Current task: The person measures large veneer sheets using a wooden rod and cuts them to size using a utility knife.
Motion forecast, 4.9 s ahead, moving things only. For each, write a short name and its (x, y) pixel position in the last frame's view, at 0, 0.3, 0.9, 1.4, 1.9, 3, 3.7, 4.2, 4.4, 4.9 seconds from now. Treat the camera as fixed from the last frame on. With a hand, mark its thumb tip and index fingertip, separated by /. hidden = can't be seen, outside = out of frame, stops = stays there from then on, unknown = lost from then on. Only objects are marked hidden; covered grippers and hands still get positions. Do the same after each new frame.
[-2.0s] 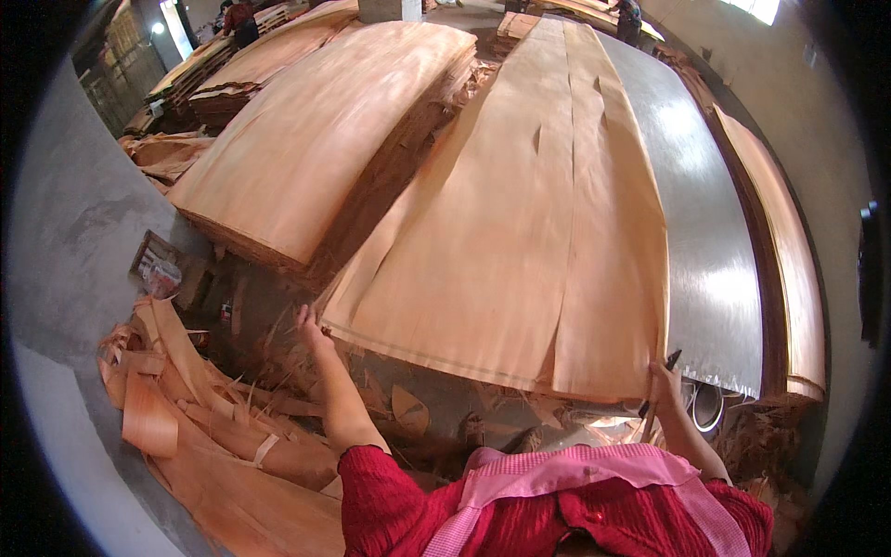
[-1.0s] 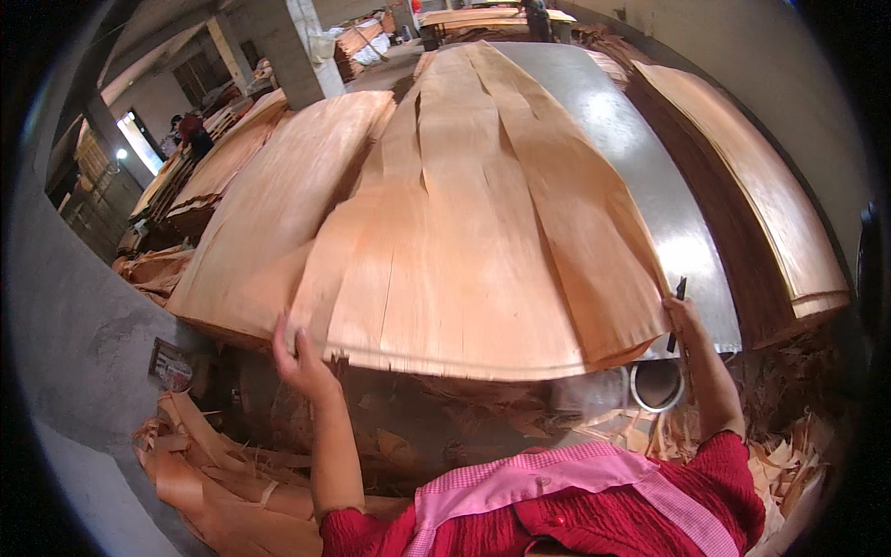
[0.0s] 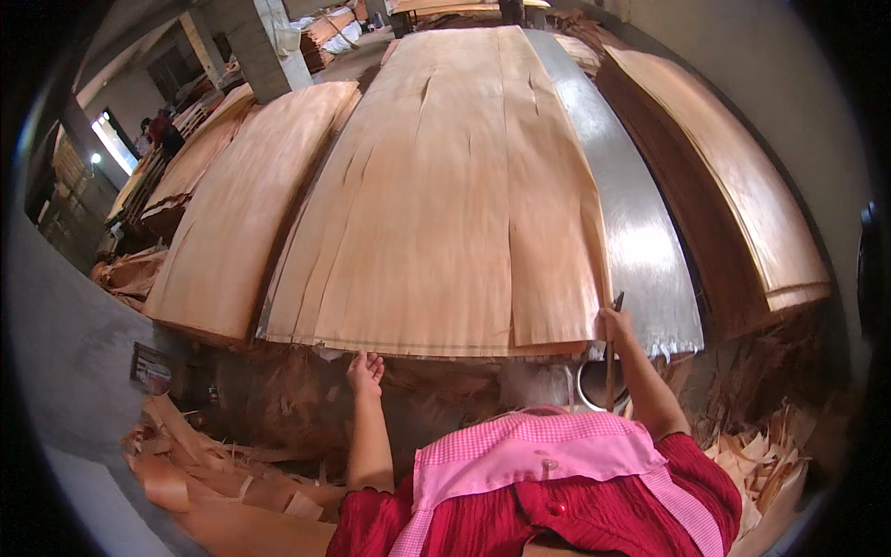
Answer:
large veneer sheet: (445, 195) (438, 202) (447, 234) (446, 226) (464, 210) (477, 215) (470, 245) stops
bamboo rod: (610, 369) (604, 360) (623, 380) (557, 209) stops
black utility knife: (617, 306) (606, 299) (626, 306) (505, 321) (673, 292) (671, 350) (599, 343) (524, 334) (405, 314) (373, 308)
short white tape strip: hidden hidden hidden hidden hidden hidden hidden (511, 349) (386, 328) (364, 326)
left hand: (356, 352)/(364, 353) (350, 333)/(340, 332) (352, 332)/(328, 328) (459, 310)/(444, 290) (450, 311)/(435, 292) (436, 302)/(422, 287) (492, 387)/(497, 374) (336, 322)/(329, 312) (347, 322)/(342, 312) (346, 325)/(346, 311)
right hand: (598, 310)/(599, 315) (591, 300)/(593, 304) (608, 303)/(613, 310) (508, 325)/(518, 316) (663, 291)/(660, 293) (671, 352)/(673, 339) (695, 359)/(696, 363) (519, 340)/(516, 339) (396, 330)/(388, 315) (366, 323)/(374, 326)

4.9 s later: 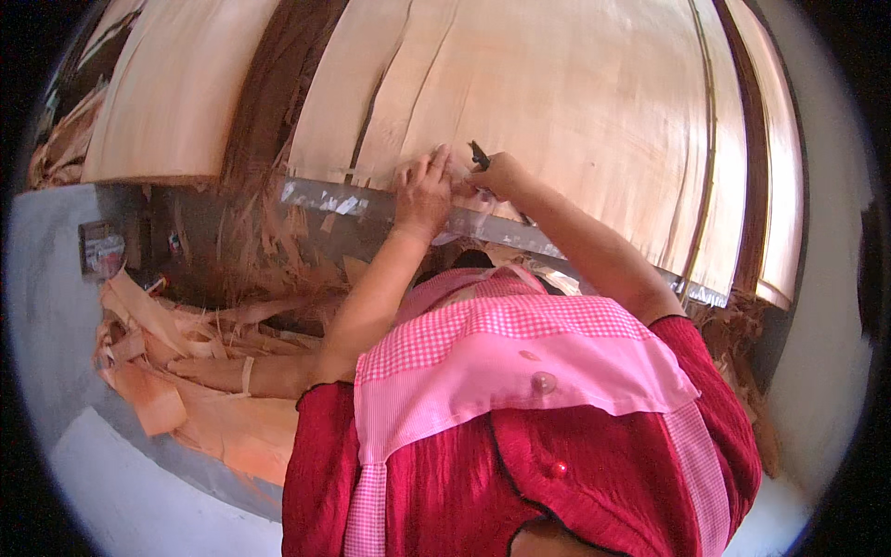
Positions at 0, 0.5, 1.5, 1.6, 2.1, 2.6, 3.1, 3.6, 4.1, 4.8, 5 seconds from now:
large veneer sheet: (536, 77) (547, 60) (545, 83) stops
black utility knife: (482, 159) (489, 155) (383, 143) (400, 168) (458, 132) (513, 75) (469, 19) outside (597, 227) (694, 304) (702, 284)
short white tape strip: (464, 181) (446, 143) (366, 158) (369, 162) (429, 116) (488, 59) (460, 25) hidden hidden hidden hidden
left hand: (447, 181)/(448, 159) (373, 128)/(366, 126) (369, 182)/(354, 152) (368, 185)/(364, 158) (421, 144)/(423, 117) (435, 70)/(433, 50) (458, 40)/(460, 24) (439, 13)/outside (496, 103)/(505, 66) (532, 183)/(546, 154) (539, 199)/(550, 167)
right hand: (469, 178)/(478, 183) (458, 145)/(458, 156) (369, 164)/(388, 173) (377, 169)/(396, 177) (433, 124)/(442, 137) (482, 57)/(486, 67) (475, 29)/(486, 33) outside (601, 231)/(607, 220) (684, 287)/(683, 287) (700, 287)/(698, 291)

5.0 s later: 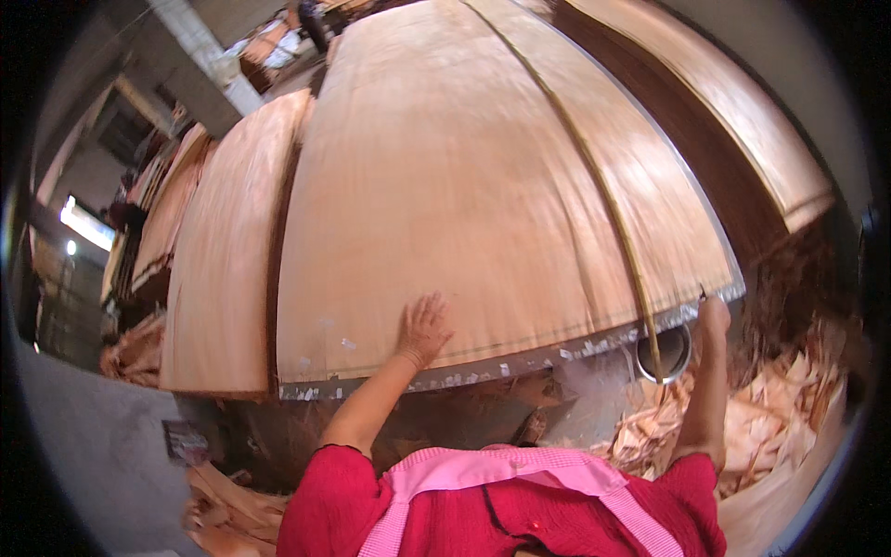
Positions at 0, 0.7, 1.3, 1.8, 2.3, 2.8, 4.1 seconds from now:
black utility knife: (703, 297) (379, 344) (239, 310) (305, 214) (334, 182) (341, 164) (329, 150)
short white tape strip: hidden (371, 329) (233, 304) (301, 208) (341, 168) (355, 148) (337, 143)
left hand: (454, 336)/(448, 307) (277, 429)/(277, 416) (229, 306)/(242, 300) (281, 196)/(287, 183) (330, 170)/(338, 160) (350, 151)/(358, 147) (356, 116)/(369, 105)
right hand: (702, 302)/(705, 308) (371, 317)/(370, 320) (231, 310)/(238, 309) (298, 210)/(300, 215) (340, 166)/(339, 172) (347, 149)/(351, 154) (335, 141)/(338, 145)

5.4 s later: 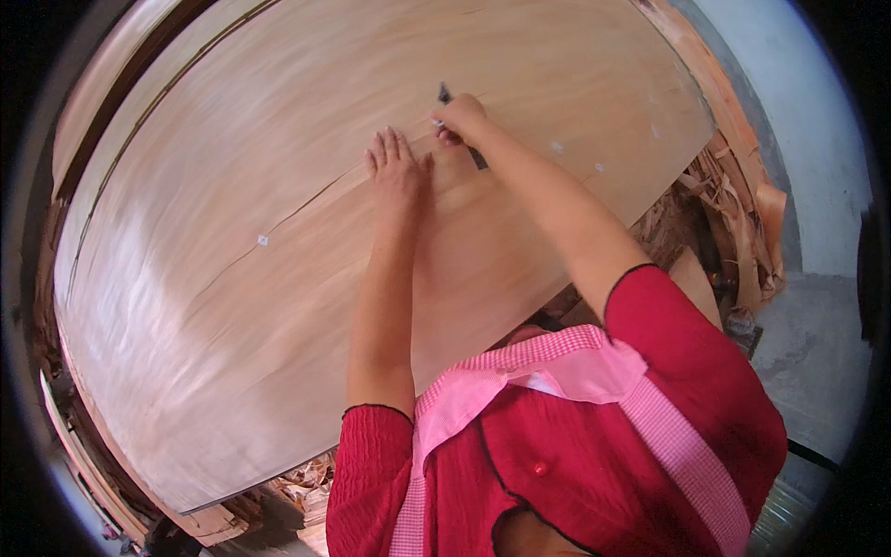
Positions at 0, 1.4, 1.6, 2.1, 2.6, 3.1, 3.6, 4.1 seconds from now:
black utility knife: (459, 125) (733, 174) (728, 148) (713, 98) (644, 5) outside outside (476, 3)
short white tape strip: (439, 125) hidden hidden hidden hidden hidden hidden (492, 16)
left hand: (426, 155)/(395, 131) (626, 94)/(615, 79) (688, 94)/(680, 75) (679, 89)/(672, 77) (685, 93)/(677, 86) (660, 28)/(655, 21) (569, 15)/(561, 10) (503, 10)/(495, 12)
right hand: (428, 112)/(435, 122) (730, 159)/(724, 159) (734, 158)/(730, 161) (705, 93)/(705, 95) (644, 7)/(640, 10) outside outside (482, 13)/(477, 12)

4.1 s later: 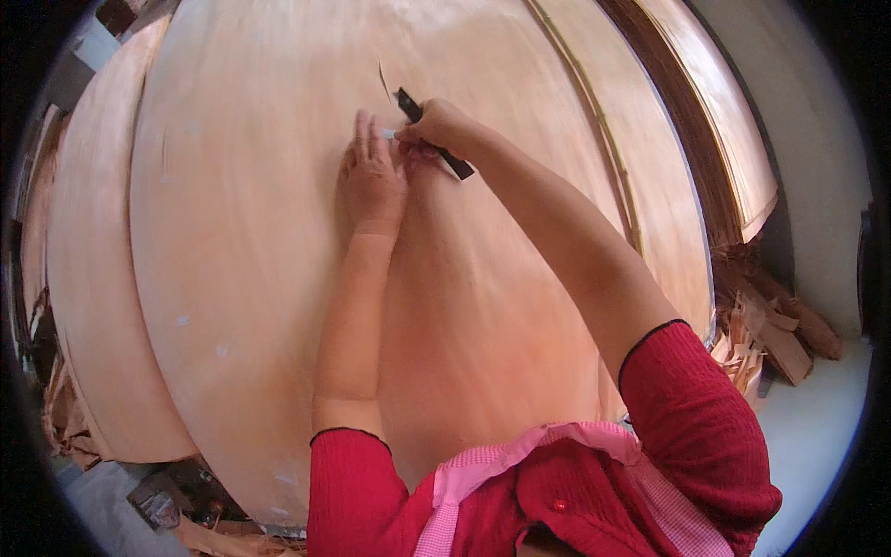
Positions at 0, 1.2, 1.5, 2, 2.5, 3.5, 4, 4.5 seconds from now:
black utility knife: (432, 134) (616, 369) (673, 399) (675, 362) (598, 347) (504, 145) (638, 353) (647, 362)
short white tape strip: (390, 134) (601, 359) hidden hidden hidden hidden hidden hidden
left hand: (401, 152)/(384, 125) (550, 434)/(563, 412) (531, 477)/(534, 464) (479, 495)/(475, 487) (305, 361)/(276, 332) (331, 317)/(310, 294) (453, 454)/(437, 433) (547, 462)/(545, 455)
right hand: (405, 131)/(413, 132) (611, 370)/(602, 361) (674, 386)/(670, 380) (668, 359)/(663, 350) (576, 339)/(571, 328) (500, 170)/(515, 165) (628, 364)/(639, 348) (639, 373)/(641, 361)

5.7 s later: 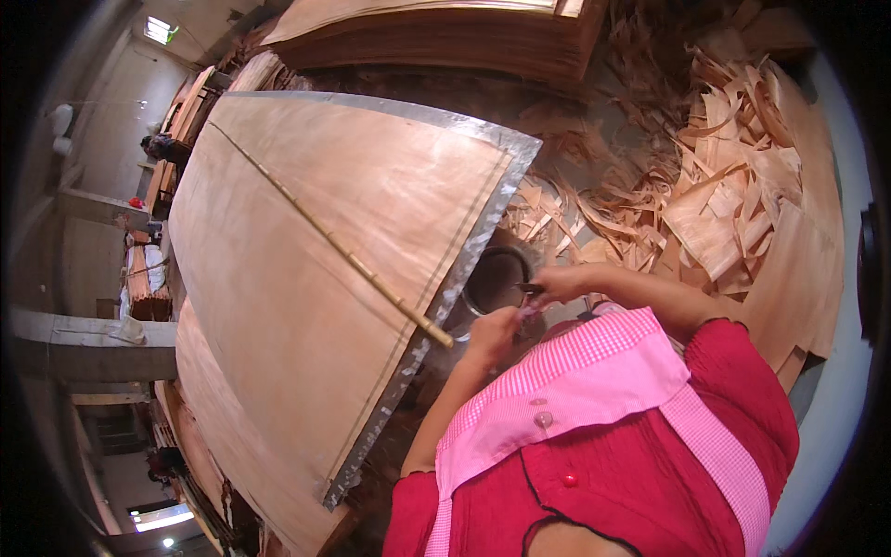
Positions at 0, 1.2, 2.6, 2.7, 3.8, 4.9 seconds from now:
black utility knife: (530, 288) (510, 291) (533, 127) (532, 124) (344, 22) (330, 90)
long white tape strip: (526, 312) (449, 374) hidden hidden (326, 93) hidden
narrow veneer strip: hidden (508, 99) (457, 117) (457, 110) (305, 51) (293, 36)
left hand: (519, 317)/(516, 319) (323, 472)/(317, 469) (387, 154)/(371, 170) (386, 157)/(369, 174) (357, 32)/(331, 52) outside/(289, 1)
right hand: (534, 309)/(529, 305) (517, 302)/(511, 307) (537, 131)/(532, 130) (535, 127)/(530, 127) (332, 23)/(327, 24) (332, 84)/(323, 96)

